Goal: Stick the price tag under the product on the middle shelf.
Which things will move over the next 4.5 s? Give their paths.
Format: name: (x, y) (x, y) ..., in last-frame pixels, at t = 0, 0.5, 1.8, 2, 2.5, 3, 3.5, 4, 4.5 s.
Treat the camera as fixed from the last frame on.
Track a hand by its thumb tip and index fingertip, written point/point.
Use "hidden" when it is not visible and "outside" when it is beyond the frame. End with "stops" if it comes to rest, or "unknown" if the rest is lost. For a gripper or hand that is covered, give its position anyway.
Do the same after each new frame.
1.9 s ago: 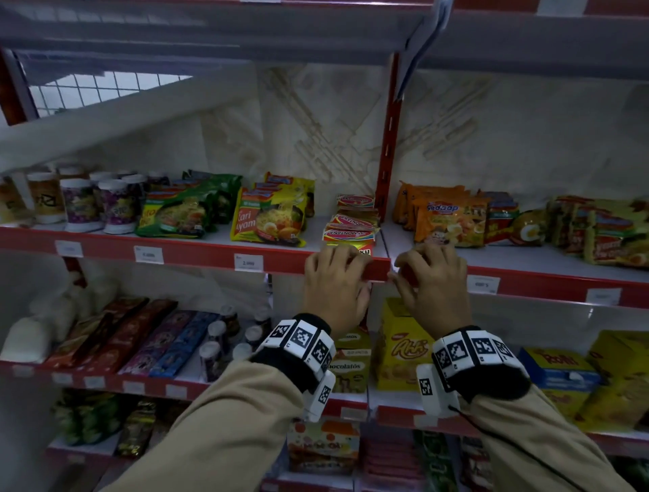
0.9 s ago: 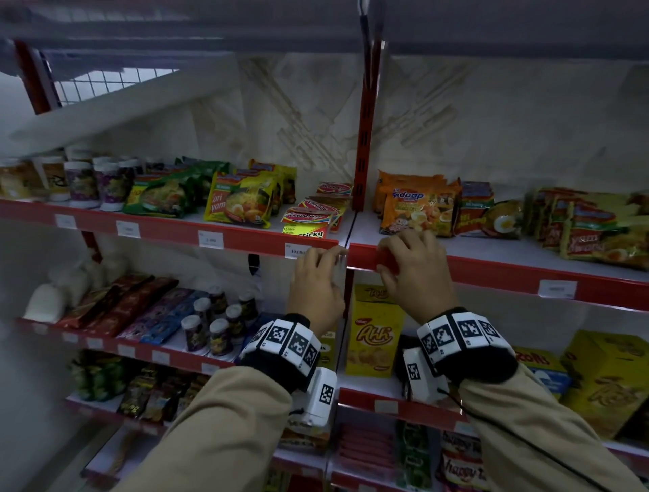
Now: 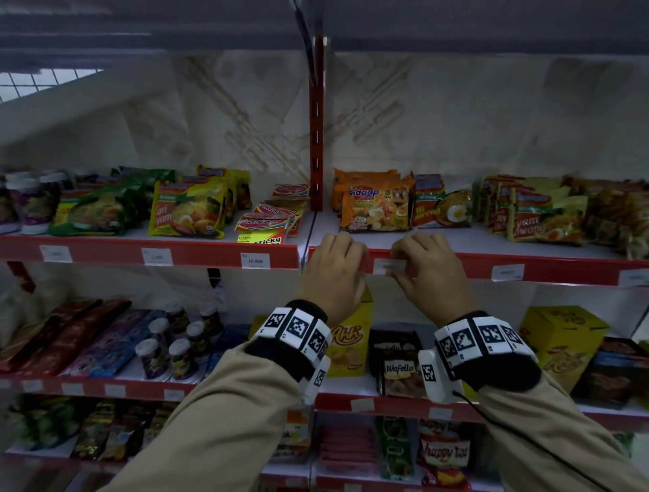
white price tag: (389, 267) (381, 266) (375, 255) (377, 262) (378, 267) stops
left hand: (357, 273)/(359, 258) (366, 273)/(368, 257) (368, 259)/(363, 248) (366, 261)/(360, 255) (364, 258)/(357, 258) (358, 264)/(355, 261) (362, 263)/(357, 252) (461, 289)/(463, 255) (476, 286)/(476, 262)
right hand: (389, 273)/(396, 258) (388, 268)/(391, 259) (381, 252)/(378, 249) (386, 259)/(386, 254) (396, 264)/(394, 256) (398, 266)/(397, 259) (409, 273)/(410, 257) (519, 279)/(507, 263) (522, 278)/(514, 264)

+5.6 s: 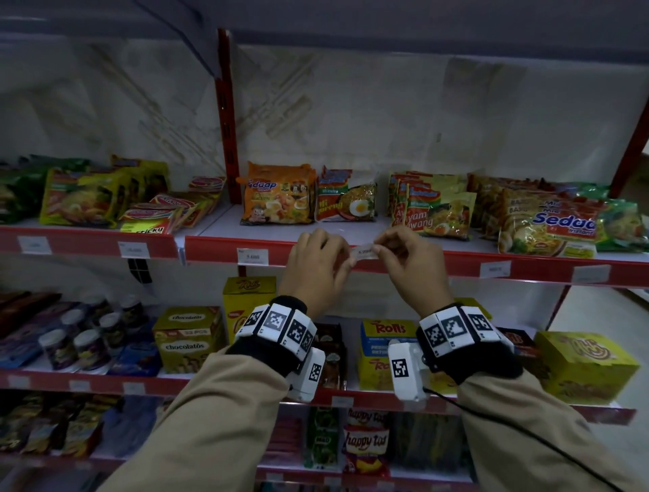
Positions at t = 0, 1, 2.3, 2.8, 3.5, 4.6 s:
white price tag: (364, 252) (350, 259) stops
white price tag: (495, 270) (495, 270) (495, 270) (495, 270) (495, 270) (502, 243)
left hand: (353, 257)/(343, 254) (333, 254)/(332, 250) (337, 254)/(331, 253) (369, 265)/(362, 248) (461, 277)/(459, 261) (466, 259)/(461, 257)
right hand: (378, 244)/(377, 243) (364, 254)/(366, 249) (367, 260)/(365, 254) (432, 275)/(443, 257) (490, 278)/(505, 262) (507, 245)/(513, 229)

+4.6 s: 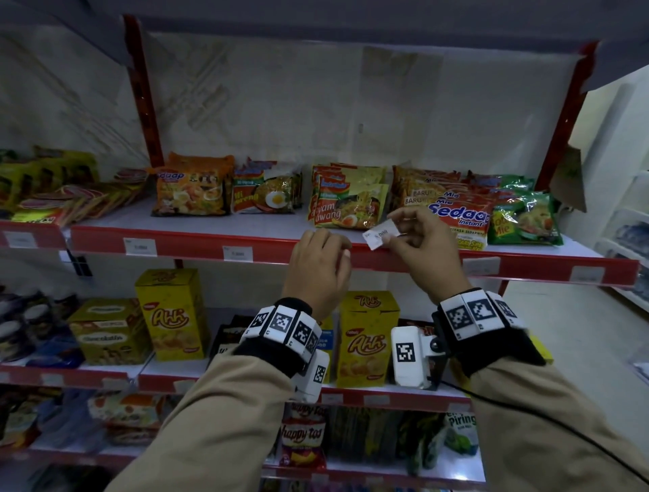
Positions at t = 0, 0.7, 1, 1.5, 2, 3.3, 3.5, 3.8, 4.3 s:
white price tag: (381, 234) (361, 237) (348, 245) (344, 256) stops
left hand: (346, 251)/(345, 248) (347, 249)/(342, 240) (334, 245)/(332, 237) (332, 249)/(327, 246) (329, 253)/(325, 249) (335, 254)/(326, 252) (384, 264)/(377, 253) (448, 274)/(448, 248) (446, 266)/(452, 251)
right hand: (385, 236)/(391, 220) (378, 233)/(374, 232) (360, 241)/(358, 240) (356, 254)/(358, 249) (356, 255)/(357, 251) (374, 265)/(382, 250) (407, 271)/(413, 252) (478, 275)/(492, 258) (493, 276)/(485, 257)

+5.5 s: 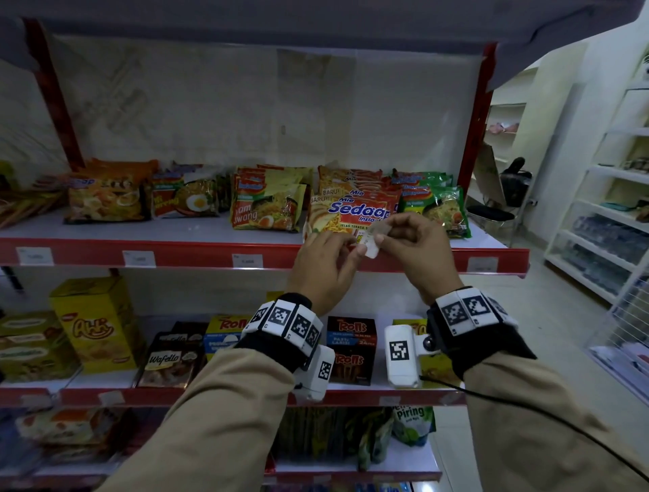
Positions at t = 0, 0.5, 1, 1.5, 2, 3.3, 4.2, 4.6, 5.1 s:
white price tag: (373, 239) (365, 245) (361, 241) (357, 262) stops
white price tag: (483, 265) (483, 265) (483, 265) (483, 265) (483, 265) (483, 265) (485, 265) (482, 244) (466, 254)
left hand: (361, 246)/(354, 243) (354, 254)/(347, 250) (346, 253)/(340, 240) (343, 254)/(340, 250) (345, 253)/(337, 252) (448, 279)/(445, 248) (458, 277)/(452, 258) (463, 254)/(452, 251) (453, 260)/(449, 257)
right hand: (379, 237)/(383, 228) (384, 234)/(386, 227) (376, 235)/(372, 233) (371, 260)/(370, 252) (371, 259)/(370, 256) (469, 271)/(485, 253) (480, 267)/(481, 259) (491, 237)/(498, 232) (486, 244)/(476, 238)

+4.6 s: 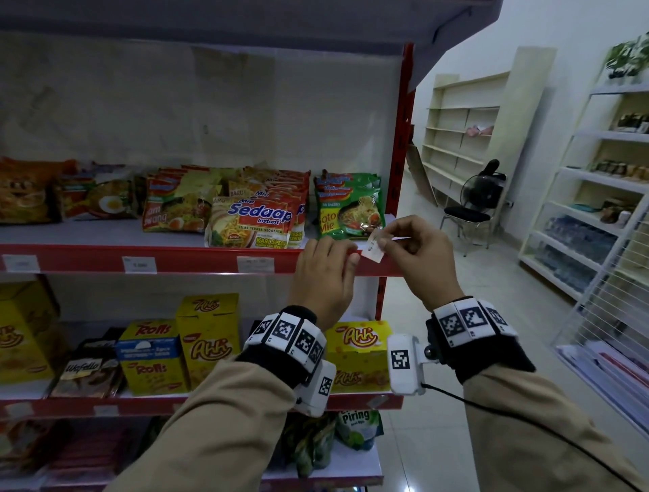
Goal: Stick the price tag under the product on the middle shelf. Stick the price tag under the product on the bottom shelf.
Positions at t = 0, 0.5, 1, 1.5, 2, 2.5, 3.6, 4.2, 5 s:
white price tag: (375, 246) (363, 256) (368, 263) (371, 269) (370, 269) (371, 267) (371, 267) hidden hidden
left hand: (355, 256)/(350, 253) (349, 262)/(346, 259) (357, 260)/(355, 254) (354, 259)/(351, 259) (356, 257)/(349, 258) (347, 277)/(349, 257) (355, 432)/(357, 395) (356, 433)/(358, 400) (363, 417)/(358, 402)
right hand: (382, 238)/(385, 233) (378, 246)/(368, 240) (384, 254)/(376, 250) (389, 266)/(387, 259) (390, 268)/(387, 259) (394, 275)/(393, 255) (381, 427)/(403, 397) (390, 411)/(397, 398) (389, 395)/(384, 392)

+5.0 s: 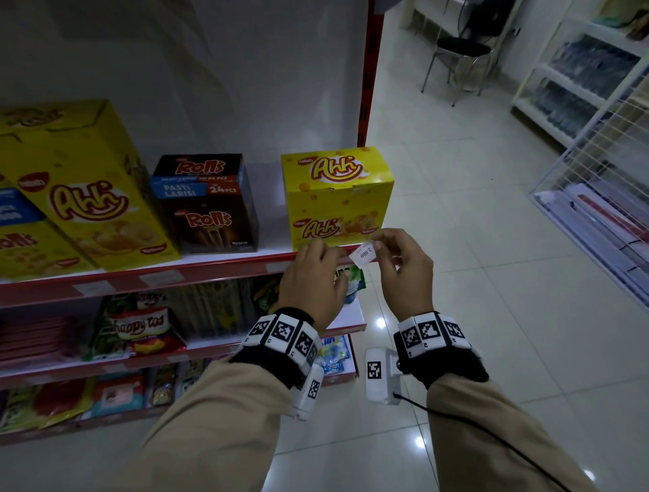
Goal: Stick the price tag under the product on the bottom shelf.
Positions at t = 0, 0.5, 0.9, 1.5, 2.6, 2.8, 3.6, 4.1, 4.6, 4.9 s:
white price tag: (363, 255) (344, 263) (340, 264) (345, 252) (353, 261) (351, 261) (344, 261) (348, 259) (322, 261) (335, 261)
left hand: (344, 273)/(336, 256) (338, 264)/(334, 267) (335, 257)/(334, 262) (328, 267)/(331, 258) (330, 262)/(331, 259) (327, 262)/(330, 259) (318, 278)/(323, 264) (236, 293)/(248, 261) (283, 289)/(297, 252) (298, 288)/(313, 256)
right hand: (379, 243)/(372, 240) (344, 265)/(349, 248) (342, 268)/(346, 266) (363, 239)/(359, 238) (366, 257)/(364, 252) (366, 256)/(364, 253) (367, 259)/(362, 251) (291, 280)/(290, 260) (340, 280)/(331, 253) (358, 279)/(344, 257)

